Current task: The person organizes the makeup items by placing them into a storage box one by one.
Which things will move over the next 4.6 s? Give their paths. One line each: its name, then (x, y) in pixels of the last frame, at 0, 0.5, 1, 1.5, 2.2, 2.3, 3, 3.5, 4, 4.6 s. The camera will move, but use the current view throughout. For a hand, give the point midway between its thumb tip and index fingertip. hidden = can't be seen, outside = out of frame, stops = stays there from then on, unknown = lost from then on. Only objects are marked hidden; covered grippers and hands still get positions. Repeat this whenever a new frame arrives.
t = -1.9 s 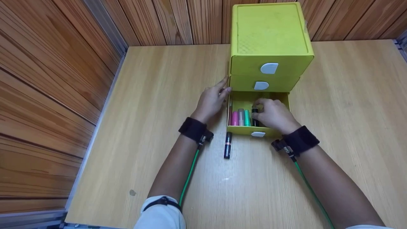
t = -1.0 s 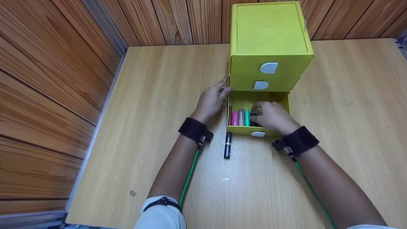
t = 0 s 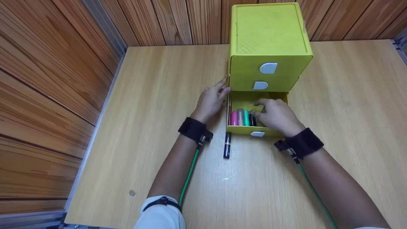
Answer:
black lipstick with gold band: (227, 145) (227, 145) (227, 145) (227, 145) (227, 146) (227, 146) (227, 144) (230, 144) (234, 141) (246, 131)
right hand: (256, 110) (259, 111) (250, 124) (237, 137) (229, 142) (229, 143) (228, 142) (228, 141) (232, 135) (245, 125)

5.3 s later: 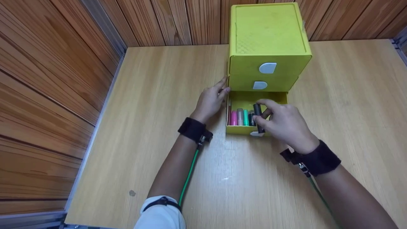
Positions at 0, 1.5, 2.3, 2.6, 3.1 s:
right hand: (258, 112) (261, 113) (261, 115) (261, 110) (298, 82)

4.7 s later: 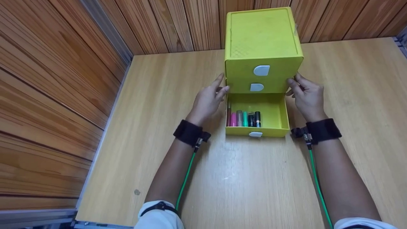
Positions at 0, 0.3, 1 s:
left hand: (229, 79) (218, 80) (197, 125)

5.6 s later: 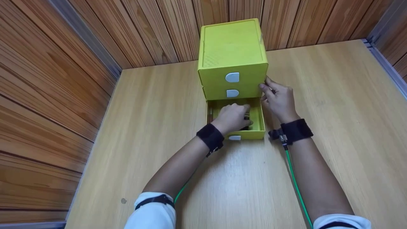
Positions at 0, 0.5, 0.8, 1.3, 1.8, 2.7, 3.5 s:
left hand: (252, 120) (252, 122) (250, 124) (249, 124) (238, 115) (208, 138) (209, 134)
right hand: (265, 81) (264, 80) (264, 81) (264, 81) (265, 81) (269, 136) (268, 130)

